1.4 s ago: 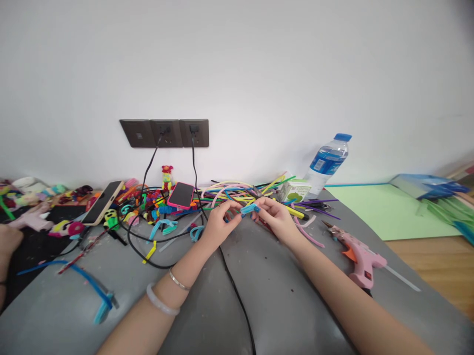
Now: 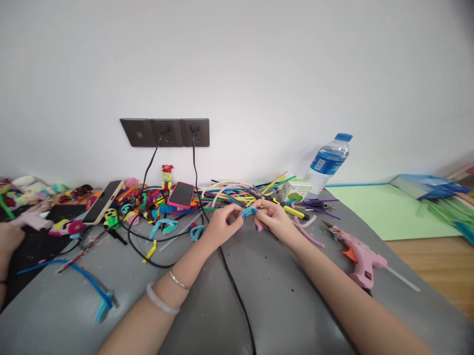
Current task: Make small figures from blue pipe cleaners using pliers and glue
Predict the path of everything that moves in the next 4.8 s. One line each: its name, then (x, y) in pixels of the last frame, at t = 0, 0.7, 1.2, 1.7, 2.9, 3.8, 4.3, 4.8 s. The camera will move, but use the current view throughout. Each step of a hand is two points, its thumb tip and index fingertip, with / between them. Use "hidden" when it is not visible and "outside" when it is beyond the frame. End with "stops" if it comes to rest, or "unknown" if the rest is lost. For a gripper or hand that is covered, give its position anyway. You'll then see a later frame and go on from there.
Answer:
folded light blue pipe cleaner piece: (248, 212) (245, 213) (244, 213) (246, 208) (248, 210) (254, 231) (256, 229) hidden
looped light blue pipe cleaner piece: (197, 233) (197, 233) (197, 233) (197, 233) (197, 233) (197, 233) (195, 232) (210, 204)
left hand: (242, 218)/(246, 216) (238, 218)/(240, 218) (237, 219)/(240, 220) (240, 212)/(241, 209) (239, 213)/(242, 210) (245, 233)/(248, 232) (251, 217)/(253, 221) (245, 224)/(245, 223)
right hand: (250, 211)/(252, 212) (245, 213)/(246, 214) (244, 214)/(247, 215) (252, 207)/(251, 209) (255, 205)/(251, 208) (263, 200)/(259, 205) (204, 224)/(202, 224) (217, 207)/(219, 208)

